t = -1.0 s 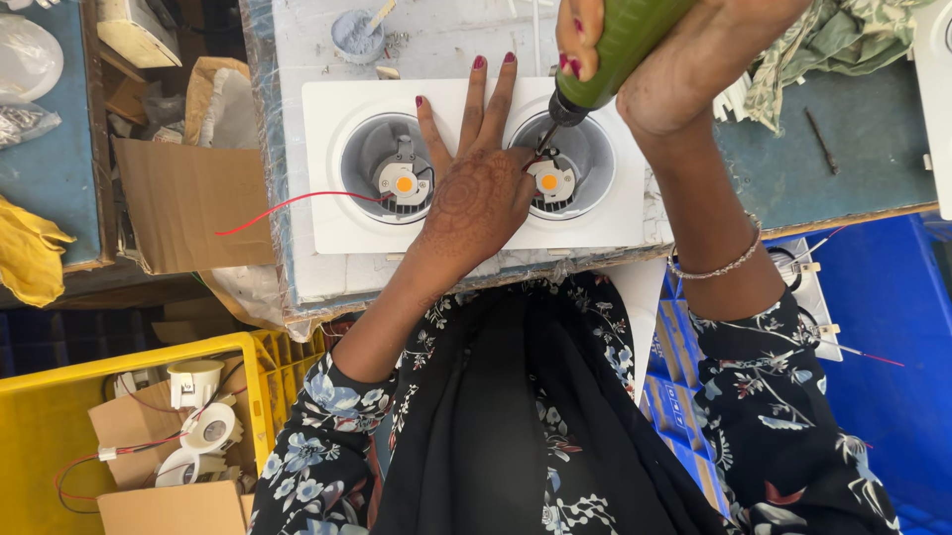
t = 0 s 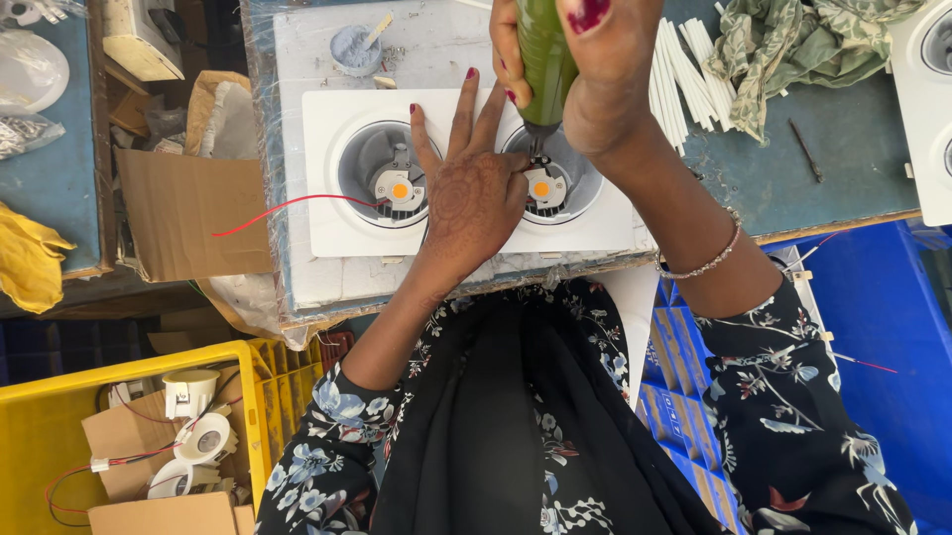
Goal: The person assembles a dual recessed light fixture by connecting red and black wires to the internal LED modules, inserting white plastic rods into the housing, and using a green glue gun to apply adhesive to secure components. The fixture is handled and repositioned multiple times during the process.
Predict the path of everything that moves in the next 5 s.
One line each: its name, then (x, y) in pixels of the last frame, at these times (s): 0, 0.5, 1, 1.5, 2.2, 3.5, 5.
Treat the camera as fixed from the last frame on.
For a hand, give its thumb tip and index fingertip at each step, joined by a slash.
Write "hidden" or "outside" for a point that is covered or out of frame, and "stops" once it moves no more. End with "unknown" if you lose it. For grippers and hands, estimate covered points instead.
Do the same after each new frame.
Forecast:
green electric screwdriver: (546, 62) (591, 58) (588, 54) (541, 68) (533, 9) (626, 32) (615, 5)
left hand: (519, 176)/(528, 169) (516, 183)/(527, 175) (520, 182)/(525, 178) (519, 181)/(527, 170) (521, 177)/(522, 178) (522, 185)/(518, 189) (525, 187)/(517, 187)
right hand: (574, 7)/(522, 38) outside/(563, 47) (671, 2)/(560, 57) (566, 33)/(515, 52) (544, 36)/(508, 29) outside outside

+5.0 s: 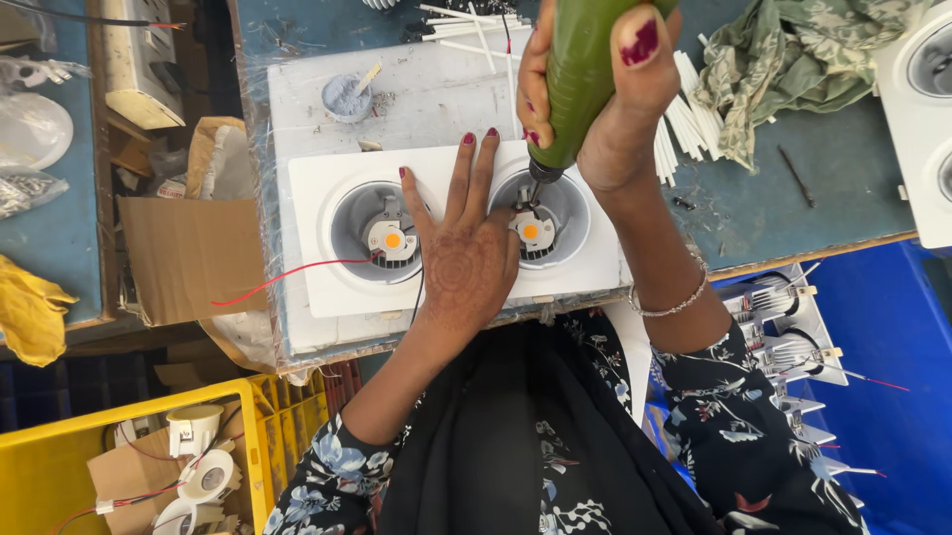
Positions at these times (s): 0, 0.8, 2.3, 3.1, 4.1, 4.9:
green electric screwdriver: (580, 77) (642, 42) (586, 70) (644, 2) hidden outside
white dual recessed light fixture: (454, 226) (454, 226) (454, 226) (454, 226) (484, 209) (557, 204)
left hand: (512, 230)/(505, 231) (507, 235)/(505, 228) (513, 229)/(510, 236) (312, 256)/(234, 212) (542, 264)/(534, 238) (469, 280)/(459, 237)
right hand: (641, 43)/(546, 53) (653, 86)/(547, 73) (675, 31)/(544, 54) (656, 70)/(643, 35) (595, 236)/(592, 207) (666, 194)/(661, 171)

